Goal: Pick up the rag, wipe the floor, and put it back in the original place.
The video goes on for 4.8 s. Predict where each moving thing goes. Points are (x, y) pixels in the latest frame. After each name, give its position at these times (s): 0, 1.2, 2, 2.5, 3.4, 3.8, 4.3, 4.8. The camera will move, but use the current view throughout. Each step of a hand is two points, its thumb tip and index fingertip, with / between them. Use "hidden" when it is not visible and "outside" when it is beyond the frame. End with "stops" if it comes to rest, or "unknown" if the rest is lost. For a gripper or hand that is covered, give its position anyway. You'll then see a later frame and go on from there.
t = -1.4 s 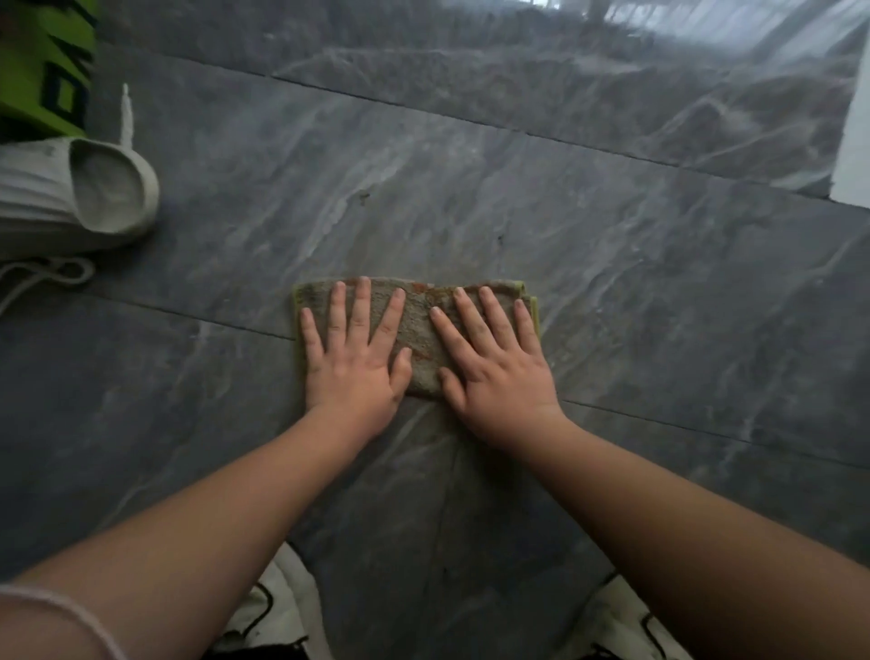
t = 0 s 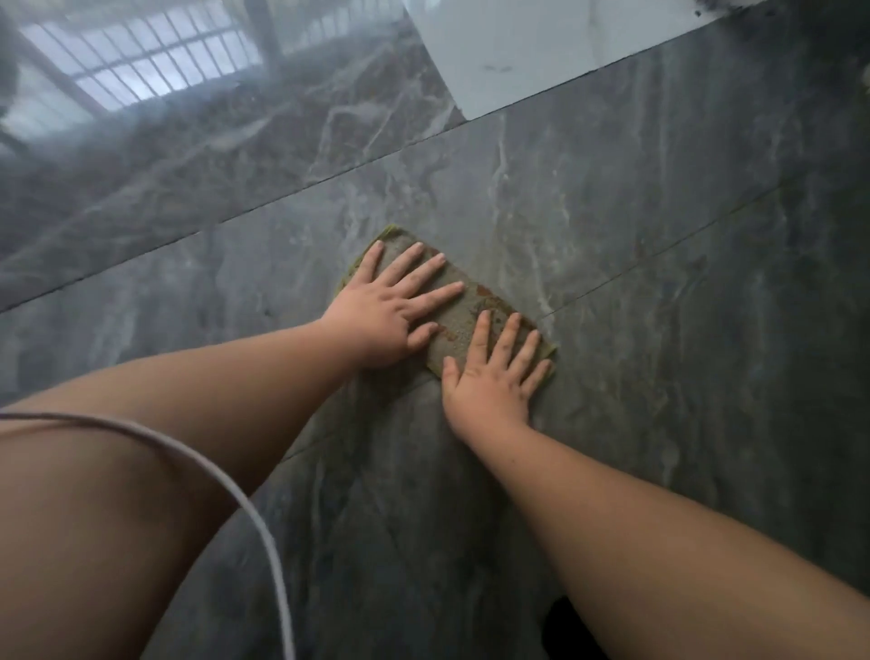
olive-green rag: (446, 308) (348, 498) (581, 367) (468, 510) (479, 610) (471, 600) stops
left hand: (435, 324)/(458, 280) (365, 519)/(304, 524) (592, 396)/(565, 347) (461, 546)/(448, 488) (483, 635)/(435, 593) (462, 613)/(426, 567) (440, 637)/(413, 587) (382, 658)/(356, 631)
right hand: (447, 359)/(490, 314) (392, 490)/(335, 467) (607, 391)/(594, 330) (484, 550)/(497, 481) (520, 611)/(492, 546) (483, 601)/(452, 547) (514, 564)/(491, 503) (533, 528)/(515, 486)

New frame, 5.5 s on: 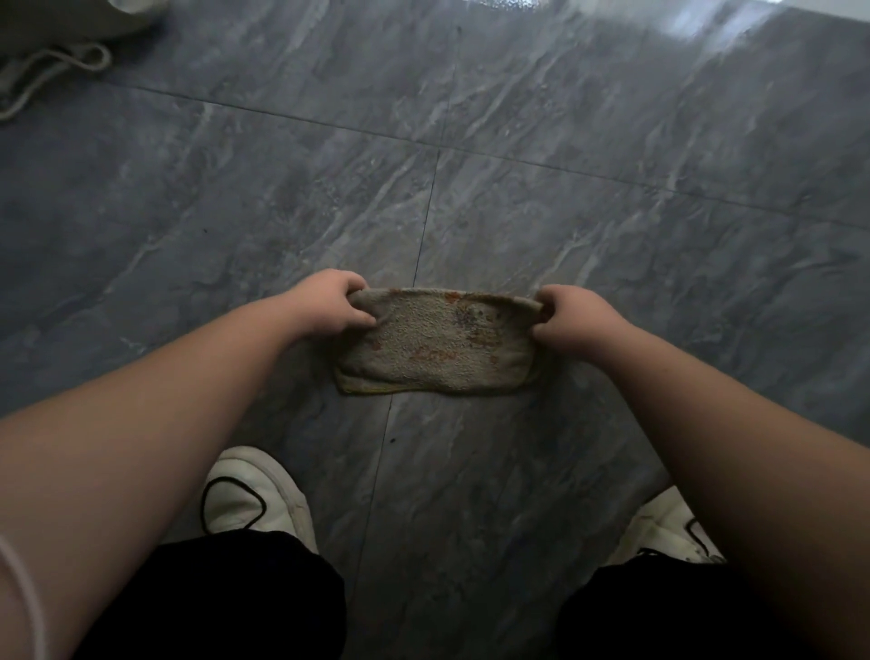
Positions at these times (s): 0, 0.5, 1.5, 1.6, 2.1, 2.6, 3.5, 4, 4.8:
right hand: (535, 331)/(532, 317) (522, 311)/(516, 300) unknown

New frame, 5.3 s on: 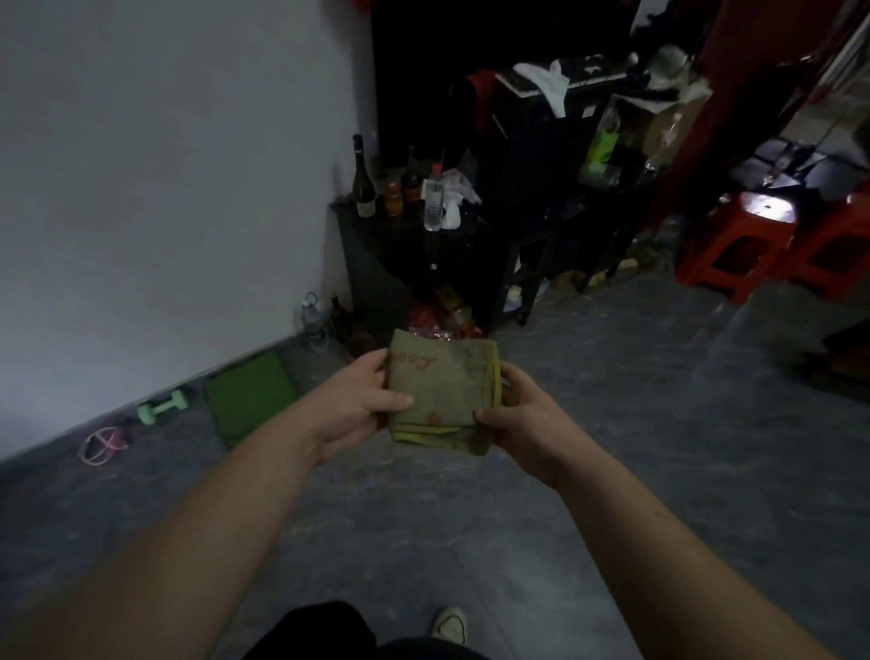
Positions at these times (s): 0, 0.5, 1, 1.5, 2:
olive-green rag: (442, 392) (423, 284) (419, 242) (412, 259) (411, 253)
left hand: (416, 403)/(423, 361) (400, 292)/(399, 272) (406, 241)/(405, 241) (399, 261)/(388, 261) (404, 258)/(390, 245)
right hand: (476, 417)/(476, 367) (452, 288)/(443, 263) (441, 241)/(430, 233) (426, 252)/(420, 249) (420, 252)/(411, 239)

